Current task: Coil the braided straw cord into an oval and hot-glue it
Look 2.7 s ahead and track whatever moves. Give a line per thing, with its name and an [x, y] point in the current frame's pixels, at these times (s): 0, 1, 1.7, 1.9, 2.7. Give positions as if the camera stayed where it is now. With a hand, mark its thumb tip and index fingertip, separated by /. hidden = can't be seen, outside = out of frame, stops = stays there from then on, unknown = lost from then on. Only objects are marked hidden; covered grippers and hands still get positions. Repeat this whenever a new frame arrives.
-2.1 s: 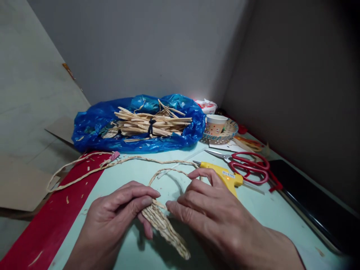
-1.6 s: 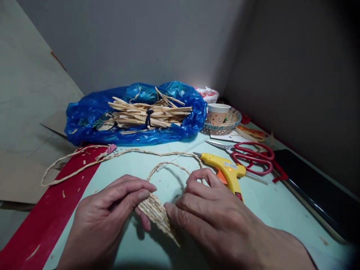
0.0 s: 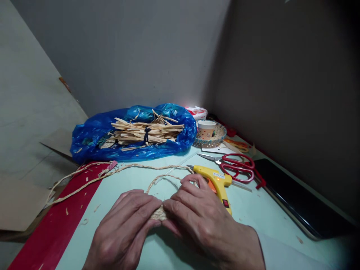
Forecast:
left hand: [150, 216]/[163, 207] [144, 196]/[146, 182] [151, 198]/[151, 211] [150, 196]/[152, 203] [161, 210]/[154, 196]
right hand: [164, 218]/[165, 214] [169, 213]/[171, 209] [170, 211]/[164, 207] [170, 211]/[165, 208] [165, 231]/[157, 199]

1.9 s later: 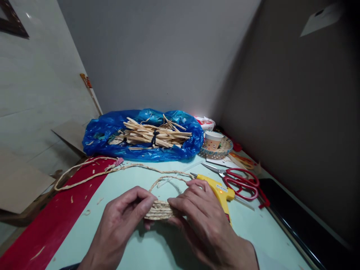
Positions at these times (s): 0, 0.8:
left hand: [157, 196]/[157, 203] [164, 212]/[158, 197]
right hand: [173, 214]/[169, 210] [167, 232]/[162, 200]

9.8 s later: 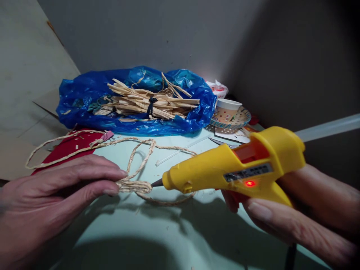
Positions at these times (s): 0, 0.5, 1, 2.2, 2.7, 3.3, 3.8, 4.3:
braided straw cord with oval coil: hidden [123, 181] [123, 167] [138, 196] [137, 188] [133, 177] [118, 233] [138, 231]

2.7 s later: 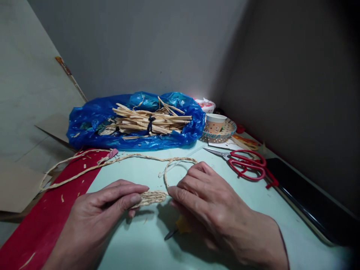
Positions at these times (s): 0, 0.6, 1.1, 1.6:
braided straw cord with oval coil: [145, 199] [141, 189] [133, 237] [149, 234]
left hand: [143, 192]/[147, 191] [142, 188]/[143, 177] [145, 198]/[139, 207] [148, 196]/[147, 196]
right hand: [178, 203]/[170, 200] [165, 177]/[166, 182] [147, 190]/[148, 190] [149, 198]/[146, 199]

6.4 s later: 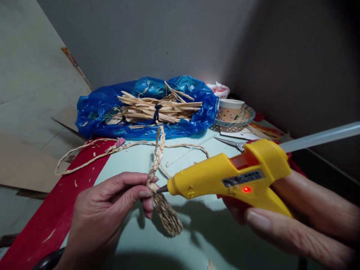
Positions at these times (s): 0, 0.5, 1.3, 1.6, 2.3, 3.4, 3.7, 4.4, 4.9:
braided straw cord with oval coil: [165, 210] [164, 210] [163, 209] [162, 207] [159, 204] [157, 202] [156, 198] [154, 225] [162, 242]
yellow hot glue gun: [242, 177] [239, 177] [237, 177] [238, 177] [237, 178] [237, 181] [233, 182] [241, 201] [245, 200]
left hand: [149, 183]/[150, 180] [150, 181]/[149, 179] [147, 179]/[144, 175] [149, 176]/[146, 174] [144, 175]/[142, 171] [144, 172]/[139, 168] [146, 167]/[139, 165] [144, 180]/[143, 177] [159, 195]/[163, 196]
right hand: [252, 213]/[238, 164] [246, 214]/[234, 165] [248, 220]/[224, 169] [247, 221]/[224, 169] [246, 217]/[224, 167] [241, 219]/[217, 162] [240, 222]/[214, 168] [250, 214]/[270, 232] [182, 177]/[165, 179]

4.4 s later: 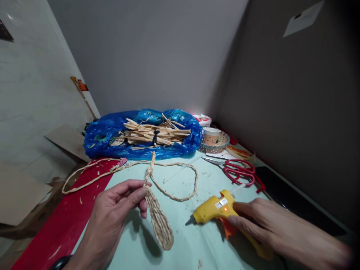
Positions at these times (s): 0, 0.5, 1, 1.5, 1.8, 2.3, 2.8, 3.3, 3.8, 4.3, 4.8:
braided straw cord with oval coil: [159, 220] [164, 231] [160, 218] [159, 214] [160, 214] [160, 214] [158, 208] [158, 201] [161, 207] [160, 207] [159, 212]
left hand: [152, 187]/[149, 187] [161, 200]/[164, 202] [156, 192]/[157, 194] [154, 193]/[153, 193] [153, 193]/[153, 192] [154, 193]/[152, 191] [153, 188]/[151, 188] [152, 190]/[154, 184] [160, 195]/[160, 201] [156, 191]/[160, 191] [164, 195]/[157, 221]
right hand: [226, 215]/[242, 231] [177, 185]/[165, 188] [170, 212]/[172, 211] [171, 201]/[178, 224] [172, 201]/[175, 221] [171, 201]/[167, 216] [158, 221]/[160, 199] [171, 205]/[163, 196] [170, 211]/[165, 209] [168, 211]/[166, 212] [168, 212]/[166, 217]

